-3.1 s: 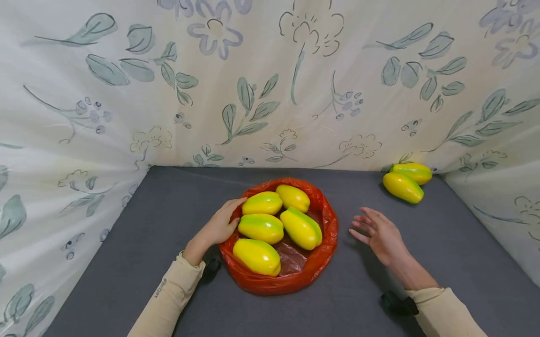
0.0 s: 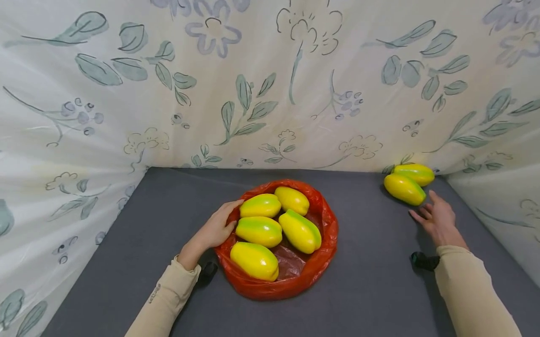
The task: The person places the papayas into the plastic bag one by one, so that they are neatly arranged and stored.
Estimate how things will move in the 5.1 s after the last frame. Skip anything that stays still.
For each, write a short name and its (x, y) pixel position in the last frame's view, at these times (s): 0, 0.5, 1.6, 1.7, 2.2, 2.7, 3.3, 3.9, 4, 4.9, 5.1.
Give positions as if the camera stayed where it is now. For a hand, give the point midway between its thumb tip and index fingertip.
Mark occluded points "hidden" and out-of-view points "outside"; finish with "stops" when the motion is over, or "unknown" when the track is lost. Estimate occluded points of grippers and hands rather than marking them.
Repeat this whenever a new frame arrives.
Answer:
right hand: (441, 194) (432, 185) (421, 183) (420, 183) (421, 183) (420, 183) (419, 183) (419, 185) (421, 185) (428, 188) (427, 186)

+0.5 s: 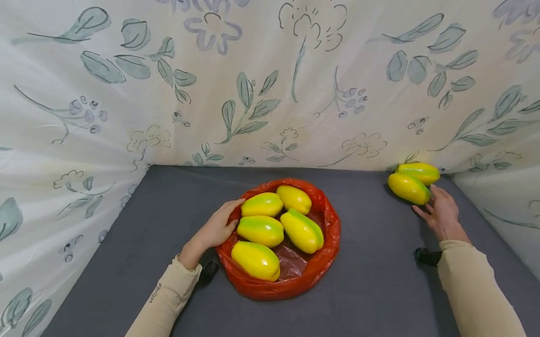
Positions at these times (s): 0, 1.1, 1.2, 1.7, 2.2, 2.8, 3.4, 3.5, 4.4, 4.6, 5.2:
yellow-green papaya: (409, 188) (405, 187) (405, 187) (403, 185) (403, 185) (401, 184) (403, 183) (403, 181) (409, 180) (407, 179) (385, 189)
right hand: (438, 185) (426, 182) (425, 183) (426, 182) (425, 182) (424, 182) (424, 184) (426, 185) (434, 187) (433, 186) (408, 197)

